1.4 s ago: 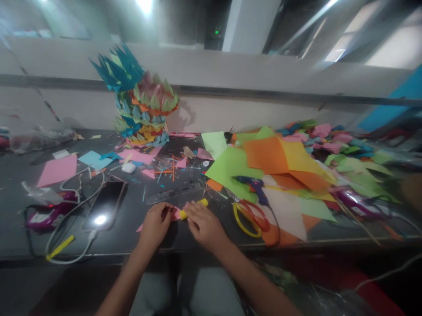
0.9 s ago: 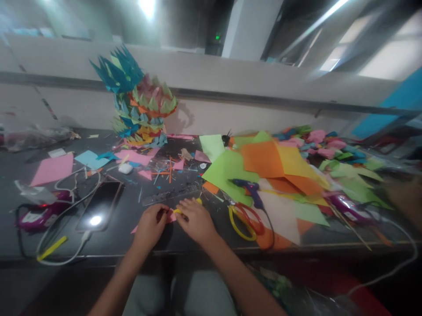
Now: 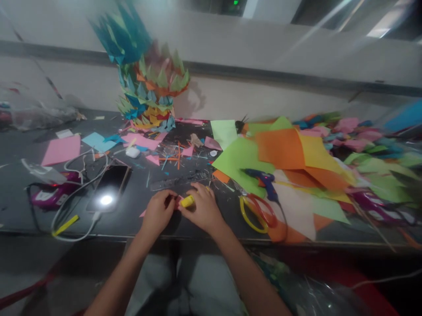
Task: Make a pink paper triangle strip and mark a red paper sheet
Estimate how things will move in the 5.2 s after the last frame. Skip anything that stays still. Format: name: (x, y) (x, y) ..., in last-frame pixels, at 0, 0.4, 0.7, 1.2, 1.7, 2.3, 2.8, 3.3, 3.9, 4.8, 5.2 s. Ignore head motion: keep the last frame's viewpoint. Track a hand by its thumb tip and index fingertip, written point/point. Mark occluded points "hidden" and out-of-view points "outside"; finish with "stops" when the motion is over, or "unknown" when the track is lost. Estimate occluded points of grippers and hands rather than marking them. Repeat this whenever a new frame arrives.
yellow glue stick: (193, 198) (195, 202) (196, 201) (192, 229) (188, 232) (199, 195) hidden hidden hidden hidden hidden
pink paper triangle strip: (175, 204) (176, 205) (176, 203) (156, 210) stops
left hand: (173, 199)/(177, 199) (171, 200)/(176, 199) (175, 201)/(179, 200) (191, 214)/(202, 212) (185, 210)/(193, 211) (203, 208)/(193, 184) (199, 199)/(191, 184) (198, 201)/(188, 182) (193, 188)/(185, 176) (194, 194)/(184, 179) (191, 190)/(183, 175)
right hand: (181, 208)/(186, 195) (186, 209)/(188, 202) (185, 208)/(187, 200) (181, 235)/(180, 225) (186, 231)/(185, 228) (182, 219)/(175, 196) (181, 215)/(175, 192) (180, 217)/(177, 191) (177, 206)/(175, 181) (178, 209)/(179, 185) (179, 201)/(182, 179)

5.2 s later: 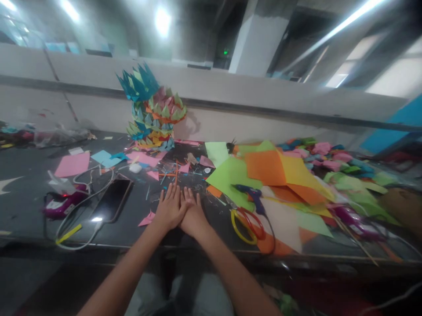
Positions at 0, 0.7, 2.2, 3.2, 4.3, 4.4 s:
pink paper triangle strip: (153, 218) (153, 218) (170, 211) stops
left hand: (186, 200)/(179, 187) (188, 205)/(182, 194) (174, 210)/(173, 212) (173, 217)/(175, 217) (177, 223)/(179, 215) (177, 223)/(178, 215)
right hand: (175, 211)/(179, 191) (178, 214)/(181, 196) (198, 193)/(200, 193) (182, 213)/(177, 211) (186, 220)/(180, 212) (186, 220)/(180, 211)

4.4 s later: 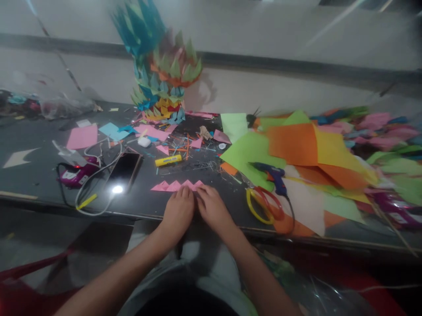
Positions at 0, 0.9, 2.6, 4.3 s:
pink paper triangle strip: (179, 186) (179, 186) (180, 185) (186, 195)
left hand: (189, 200)/(191, 192) (191, 201)/(193, 190) (193, 189)/(198, 181) (185, 193)/(185, 197)
right hand: (199, 198)/(193, 189) (201, 188)/(195, 186) (239, 233)/(227, 227) (275, 175)/(278, 178)

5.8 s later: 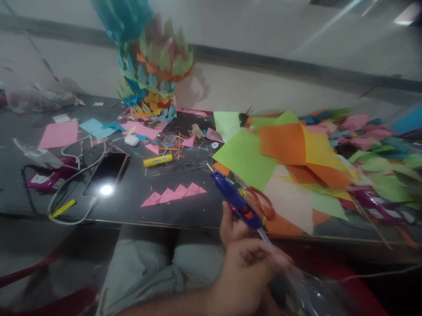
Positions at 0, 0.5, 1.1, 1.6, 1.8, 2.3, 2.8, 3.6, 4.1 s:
pink paper triangle strip: (174, 195) (174, 195) (177, 193) (181, 194) stops
blue hot glue gun: (236, 199) (238, 204) (235, 179) (227, 182) (221, 187) (218, 193) stops
left hand: (291, 256)/(288, 265) (282, 252)/(296, 264) (180, 194)/(180, 195) (178, 194)/(181, 198) (181, 196)/(181, 200) (183, 201)/(183, 205) (183, 198)/(183, 202) stops
right hand: (228, 204)/(239, 198) (224, 206)/(235, 197) (239, 191)/(240, 185) (220, 196)/(234, 186) (220, 196)/(232, 188) (225, 202)/(229, 193) stops

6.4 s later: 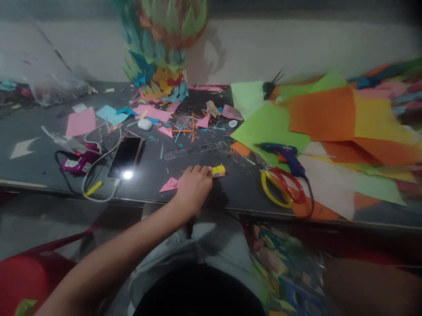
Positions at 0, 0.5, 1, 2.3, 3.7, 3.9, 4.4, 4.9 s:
yellow glue stick: (211, 172) (210, 170) (211, 174) hidden hidden hidden hidden (210, 188)
left hand: (207, 179)/(209, 174) (205, 176)/(207, 169) (204, 185)/(212, 173) (217, 200)/(211, 179) (224, 206)/(205, 180) (224, 199)/(203, 174) (221, 190)/(201, 164) (208, 216)/(207, 199)

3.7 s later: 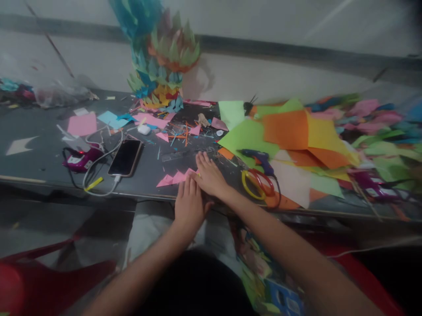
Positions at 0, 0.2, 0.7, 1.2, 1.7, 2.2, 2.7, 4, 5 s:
yellow glue stick: hidden hidden hidden (201, 186) (218, 157) stops
pink paper triangle strip: (183, 177) (183, 177) (183, 177) (183, 177) (185, 171) (183, 170) (184, 171) (174, 169) (175, 166)
left hand: (212, 198)/(197, 176) (212, 192)/(195, 172) (209, 184)/(193, 163) (199, 205)/(198, 192) (173, 181)/(174, 182) (184, 176)/(187, 174) (187, 177)/(188, 178) (182, 186)/(186, 178) (186, 192)/(191, 179)
right hand: (189, 169)/(196, 154) (187, 161)/(195, 148) (186, 156)/(193, 144) (202, 190)/(197, 178) (217, 159)/(220, 144) (200, 177)/(194, 173) (200, 177)/(194, 174) (193, 176)/(187, 177) (194, 179)/(190, 177)

